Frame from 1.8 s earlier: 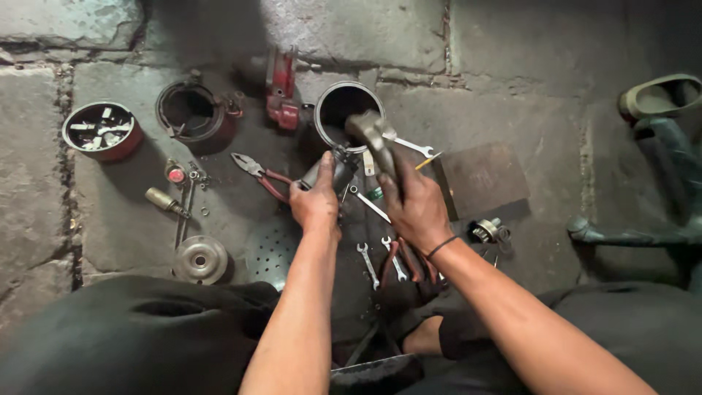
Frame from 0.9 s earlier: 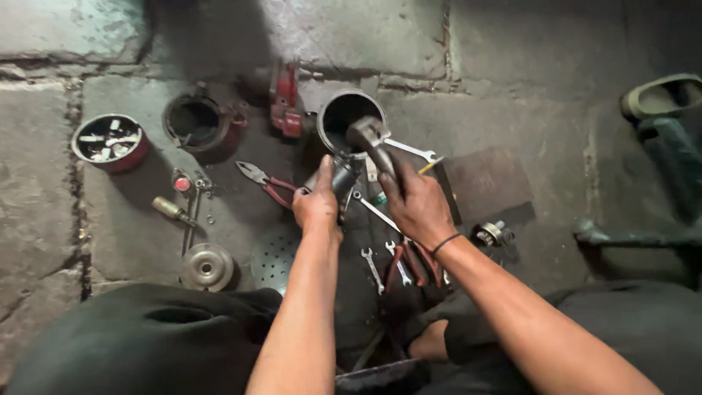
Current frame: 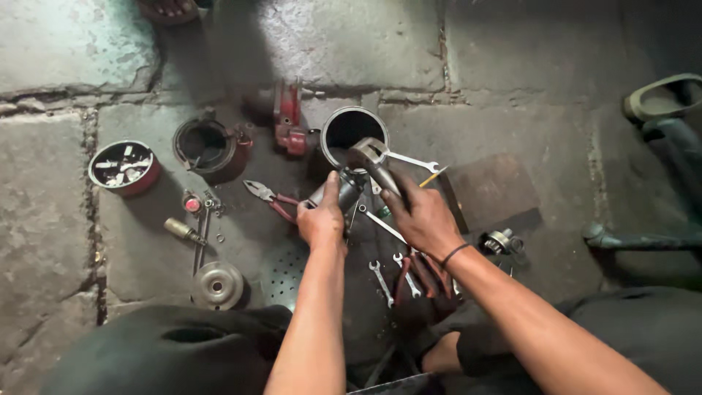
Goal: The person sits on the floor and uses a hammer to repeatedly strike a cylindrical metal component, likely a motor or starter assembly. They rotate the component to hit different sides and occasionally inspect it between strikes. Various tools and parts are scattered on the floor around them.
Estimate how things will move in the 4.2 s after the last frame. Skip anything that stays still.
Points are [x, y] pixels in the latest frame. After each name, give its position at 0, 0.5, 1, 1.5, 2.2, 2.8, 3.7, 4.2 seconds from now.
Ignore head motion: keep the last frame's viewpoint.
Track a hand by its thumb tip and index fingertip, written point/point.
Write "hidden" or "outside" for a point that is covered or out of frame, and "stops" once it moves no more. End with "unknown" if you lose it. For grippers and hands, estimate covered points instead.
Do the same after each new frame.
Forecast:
metal claw hammer: [384, 176] [432, 146] [567, 227] [568, 232] [545, 234] stops
grey cylindrical starter solenoid: [338, 191] [324, 184] [358, 120] [443, 180] [451, 200] [434, 207] [432, 208] [445, 220]
left hand: [335, 173]/[317, 198] [330, 167]/[300, 189] [379, 113]/[324, 87] [457, 175]/[434, 163] [486, 192]/[441, 177] [428, 152]/[425, 165] [434, 180]/[421, 181] [479, 255]/[430, 194]
right hand: [383, 195]/[389, 171] [429, 157]/[421, 147] [556, 183]/[534, 176] [566, 204]/[555, 170] [522, 208]/[534, 151] [503, 212]/[511, 159] [495, 221]/[509, 202] [500, 236]/[503, 203]

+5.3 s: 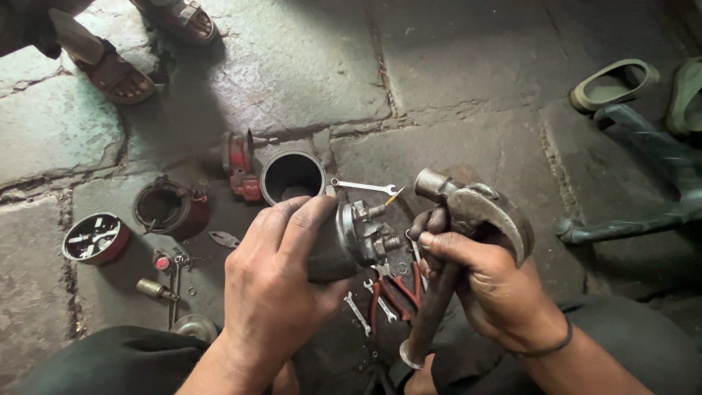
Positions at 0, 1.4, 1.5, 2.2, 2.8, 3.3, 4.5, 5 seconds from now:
metal claw hammer: [452, 252] [462, 258] [463, 256] [467, 265] [464, 256] stops
grey cylindrical starter solenoid: [335, 238] [314, 227] [315, 230] [310, 239] [320, 246] [325, 257] [231, 211] [231, 211]
left hand: [345, 277]/[329, 195] [317, 246]/[304, 181] [316, 251]/[306, 183] [345, 268]/[301, 192] [351, 274]/[322, 200] [335, 287]/[321, 209] [239, 189]/[247, 192] [232, 182]/[245, 190]
right hand: [433, 239]/[436, 226] [462, 230]/[443, 222] [461, 229]/[436, 224] [490, 190]/[448, 247] [431, 240]/[428, 232] [468, 216]/[436, 222] [451, 204]/[451, 227] [450, 206]/[436, 206]

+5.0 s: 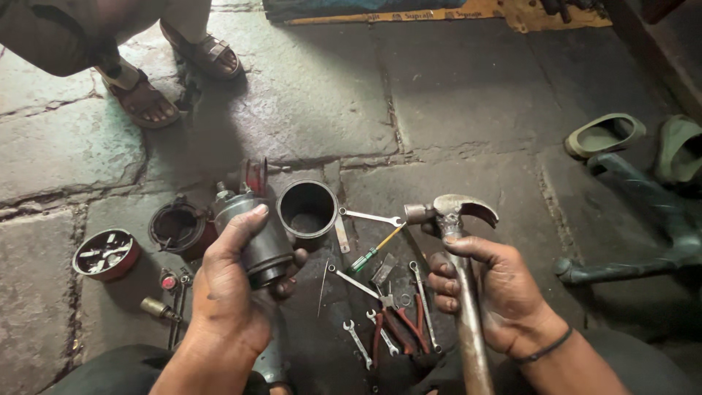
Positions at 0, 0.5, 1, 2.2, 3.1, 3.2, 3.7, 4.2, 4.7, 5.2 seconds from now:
metal claw hammer: [463, 285] [466, 279] [458, 274] [452, 278] [444, 284] [445, 285] [439, 293] [440, 294] [446, 285] [413, 289]
grey cylindrical starter solenoid: [252, 236] [273, 228] [307, 222] [287, 235] [309, 242] [310, 244] [300, 229] [316, 254] [306, 259] [306, 259]
left hand: [257, 209]/[265, 217] [275, 201]/[286, 212] [307, 193]/[321, 204] [318, 252]/[295, 221] [340, 261]/[306, 218] [339, 263]/[305, 218] [324, 251]/[274, 223] [308, 247]/[319, 246] [292, 255]/[293, 254] [296, 255]/[291, 258]
right hand: [452, 239]/[439, 239] [458, 240]/[446, 246] [449, 233]/[418, 226] [450, 229]/[421, 240] [439, 233]/[410, 245] [440, 234]/[411, 245] [435, 233]/[411, 242] [438, 228]/[407, 240] [441, 227]/[414, 237] [395, 258]/[394, 261]

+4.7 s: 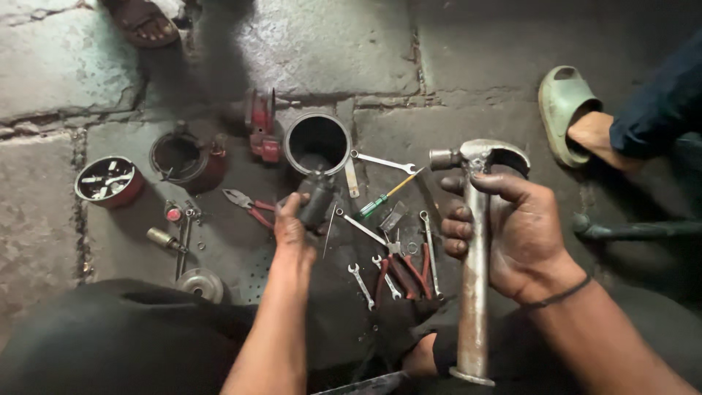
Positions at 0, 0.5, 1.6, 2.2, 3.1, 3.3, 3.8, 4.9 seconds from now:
metal claw hammer: [476, 239] [433, 240] [351, 178] [352, 176] [354, 188] [358, 171] [524, 165] [510, 209]
grey cylindrical starter solenoid: [315, 199] [316, 199] [314, 197] [313, 194] [313, 195] [314, 194] [307, 174] [386, 163]
left hand: [301, 194]/[301, 193] [305, 194]/[299, 196] [301, 175]/[300, 200] [301, 174]/[295, 197] [304, 171]/[291, 190] [304, 176]/[293, 192] [287, 148]/[283, 163] [378, 103]/[375, 126]
right hand: [481, 175]/[445, 184] [417, 205]/[415, 208] [346, 192]/[349, 159] [350, 191]/[352, 161] [353, 198]/[356, 170] [354, 186]/[360, 160] [515, 128]/[497, 159] [496, 178]/[482, 167]

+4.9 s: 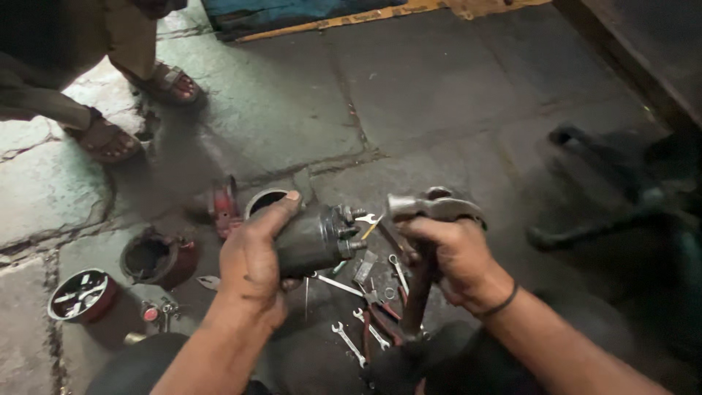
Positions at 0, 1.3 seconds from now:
metal claw hammer: [426, 250] [420, 270]
grey cylindrical starter solenoid: [310, 239] [275, 221]
left hand: [290, 196]/[296, 212] [252, 198]/[276, 198]

